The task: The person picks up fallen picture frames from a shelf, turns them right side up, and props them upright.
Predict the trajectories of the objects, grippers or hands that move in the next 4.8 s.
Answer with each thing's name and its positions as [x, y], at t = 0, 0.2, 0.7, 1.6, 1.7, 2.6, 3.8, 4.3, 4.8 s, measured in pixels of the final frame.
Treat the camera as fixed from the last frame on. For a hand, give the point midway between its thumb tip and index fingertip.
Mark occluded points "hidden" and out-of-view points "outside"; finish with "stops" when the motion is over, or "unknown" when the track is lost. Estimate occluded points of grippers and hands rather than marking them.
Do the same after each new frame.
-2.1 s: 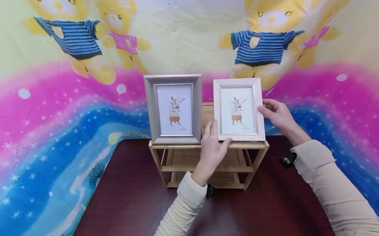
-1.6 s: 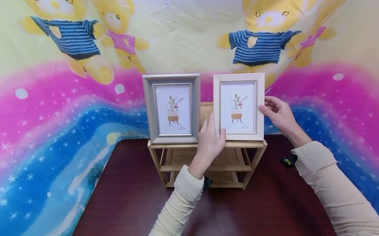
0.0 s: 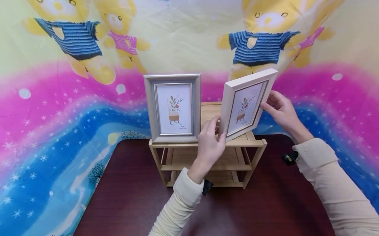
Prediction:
left hand: [225, 125] [227, 126] [229, 127] [236, 124] [236, 120] [245, 121] [245, 124] [239, 122] [234, 123]
right hand: [262, 96] [262, 95] [273, 79] [267, 75] [267, 75] [260, 75] [252, 91] stops

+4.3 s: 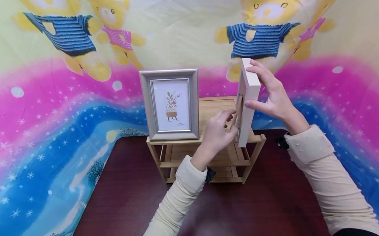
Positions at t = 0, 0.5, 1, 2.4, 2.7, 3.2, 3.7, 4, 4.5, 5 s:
cream wooden picture frame: [247, 102] [247, 102] [244, 102] [241, 105] [241, 105] [241, 104] stops
left hand: [238, 118] [233, 119] [224, 117] [233, 125] [238, 127] [243, 127] [242, 129] [241, 129] [241, 129] [236, 128]
right hand: [249, 84] [248, 85] [243, 85] [231, 90] [231, 90] [230, 87] [237, 74] [245, 65] [246, 60] [248, 60]

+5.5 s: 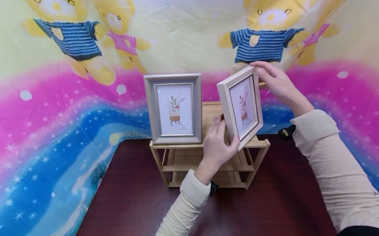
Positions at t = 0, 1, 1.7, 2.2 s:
left hand: [234, 128] [223, 123] [218, 118] [216, 119]
right hand: [256, 67] [265, 73] [270, 75] [272, 77]

